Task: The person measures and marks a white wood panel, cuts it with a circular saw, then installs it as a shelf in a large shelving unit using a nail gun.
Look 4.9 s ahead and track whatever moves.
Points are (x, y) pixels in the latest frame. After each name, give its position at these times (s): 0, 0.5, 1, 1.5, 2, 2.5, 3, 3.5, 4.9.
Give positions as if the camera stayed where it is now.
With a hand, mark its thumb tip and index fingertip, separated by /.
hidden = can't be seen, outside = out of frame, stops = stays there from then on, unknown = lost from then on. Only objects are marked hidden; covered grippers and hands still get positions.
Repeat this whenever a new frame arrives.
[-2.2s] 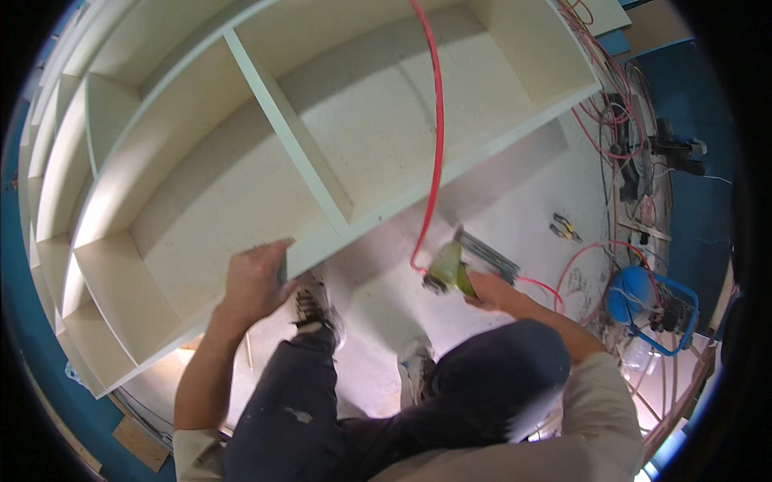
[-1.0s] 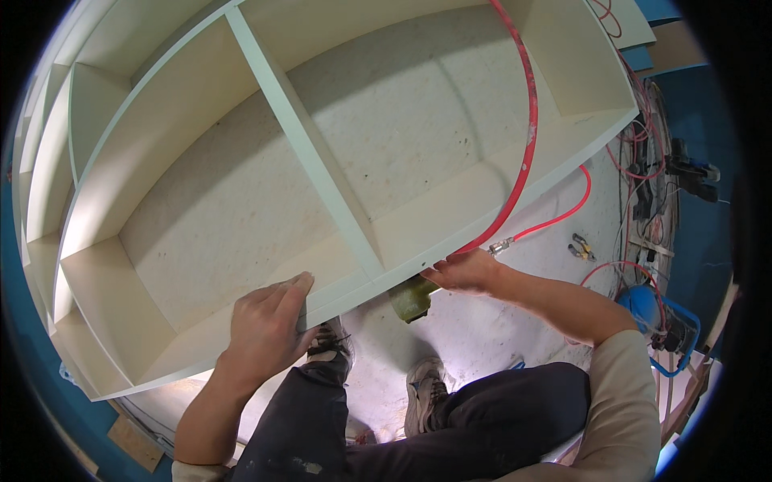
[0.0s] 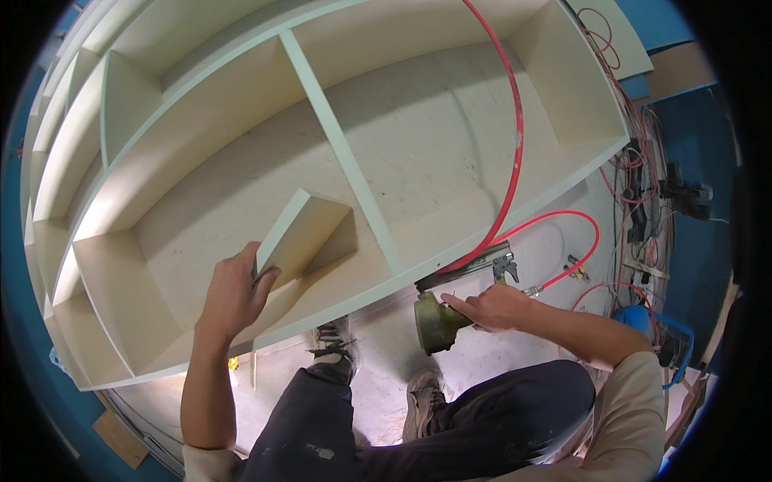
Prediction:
green pneumatic nail gun: (456, 304) (416, 287) (428, 259) (428, 260) (395, 315) (304, 342) (308, 347) (247, 364) (247, 364)
small white wood panel: (296, 241) (165, 413) outside outside (93, 405) (140, 353) (150, 348) (151, 347) (135, 321)
left hand: (274, 275)/(263, 256) (209, 465)/(195, 460) outside unknown
right hand: (477, 328)/(446, 297) (432, 303)/(435, 282) (428, 287)/(432, 271) (418, 286)/(421, 270) (423, 324)/(434, 302) (341, 355)/(345, 338) (341, 354)/(342, 338) (294, 472)/(302, 463) (157, 349)/(154, 345)

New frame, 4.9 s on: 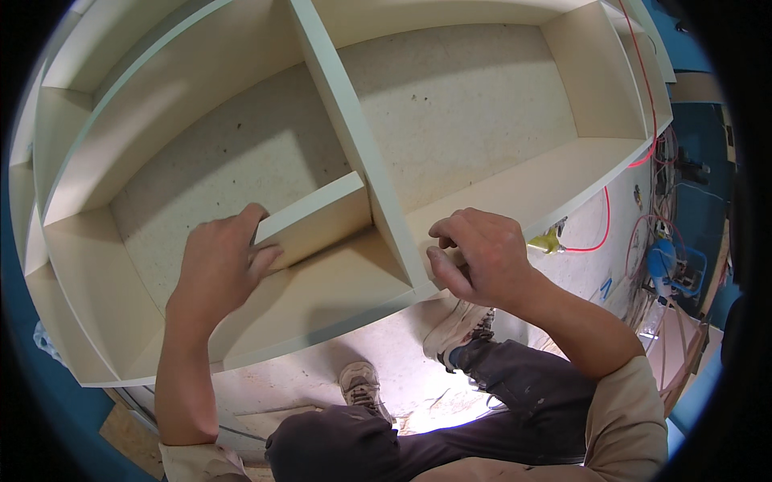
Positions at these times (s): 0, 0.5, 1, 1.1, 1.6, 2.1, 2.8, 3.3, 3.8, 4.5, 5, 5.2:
small white wood panel: (311, 223) (198, 218) (189, 206) (188, 207) (223, 198) (306, 262) (345, 285) (350, 273) (362, 278) (344, 265) (337, 271) (334, 277)
left hand: (261, 250)/(246, 234) (163, 256)/(153, 242) (157, 237)/(142, 220) (154, 238)/(139, 219) (185, 239)/(166, 231) (277, 295)/(262, 278) (313, 336)/(307, 291) (370, 300)/(354, 267) (369, 321)/(357, 273) (357, 321)/(356, 276) (364, 324)/(366, 278) (355, 321)/(360, 284)
right hand: (439, 250)/(445, 239) (440, 254)/(445, 242) (458, 260)/(450, 242) (456, 258)/(449, 242) (448, 252)/(448, 240) (445, 248)/(447, 240) (444, 255)/(448, 247) (430, 249)/(440, 244) (435, 250)/(445, 248) (386, 261)/(399, 237) (393, 255)/(394, 234) (386, 258)/(387, 237)

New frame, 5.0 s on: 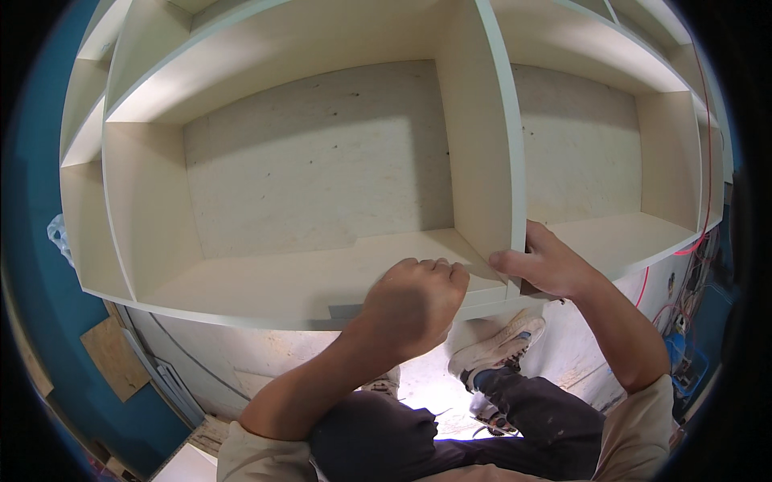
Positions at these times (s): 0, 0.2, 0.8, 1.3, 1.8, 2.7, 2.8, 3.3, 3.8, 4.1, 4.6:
green pneumatic nail gun: (600, 290) (600, 290) (600, 290) (583, 292) (509, 312) (486, 309) (485, 309) (540, 321) (582, 284) stops
small white wood panel: (428, 259) (422, 264) (414, 257) (403, 264) (403, 266) (404, 270) (404, 270) (407, 257) (391, 231) (394, 227) (341, 217)
wooden pencil: hidden hidden hidden (517, 300) (517, 300) (517, 300) (517, 300) (517, 300) (517, 300) (517, 300) (546, 274)
left hand: (436, 317)/(454, 274) (429, 312)/(448, 277) (414, 302)/(436, 259) (404, 300)/(435, 254) (411, 304)/(432, 259) (407, 301)/(439, 257) (407, 301)/(439, 257) (419, 305)/(429, 259) (407, 248)/(395, 224) (395, 243)/(388, 220) (302, 248)/(296, 228)
right hand: (494, 260)/(490, 242) (489, 260)/(483, 242) (582, 314)/(589, 298) (570, 322)/(579, 310) (501, 328)/(483, 303) (492, 300)/(482, 278) (492, 299)/(482, 278) (531, 342)/(531, 309) (560, 297)/(579, 286) (531, 285)/(537, 284) (520, 275)/(519, 273)

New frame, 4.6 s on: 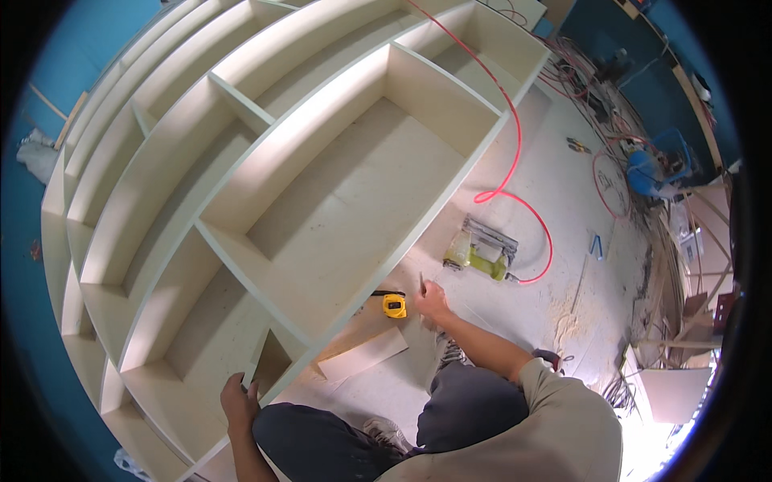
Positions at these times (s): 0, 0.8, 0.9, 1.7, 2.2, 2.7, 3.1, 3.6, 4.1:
small white wood panel: (267, 359) (259, 366) (254, 363) (608, 314) (705, 225) (718, 245) (727, 283) (711, 318) (711, 318)
yellow tape measure: (394, 305) (450, 327) (463, 331) outside (637, 468) (659, 405) (678, 387) (697, 255) hidden
wooden pencil: (422, 284) (448, 312) (461, 312) outside hidden (682, 419) (690, 396) hidden hidden
left hand: (252, 388)/(242, 380) (244, 383)/(236, 381) (238, 384)/(229, 383) (643, 266)/(601, 261) (717, 191)/(704, 183) (728, 217)/(723, 217) unknown
right hand: (414, 299)/(416, 297) (451, 341)/(457, 312) (463, 345)/(470, 315) outside (653, 449)/(636, 464) (672, 385)/(655, 401) (686, 382)/(673, 389) (698, 274)/(690, 264) (685, 160)/(680, 155)

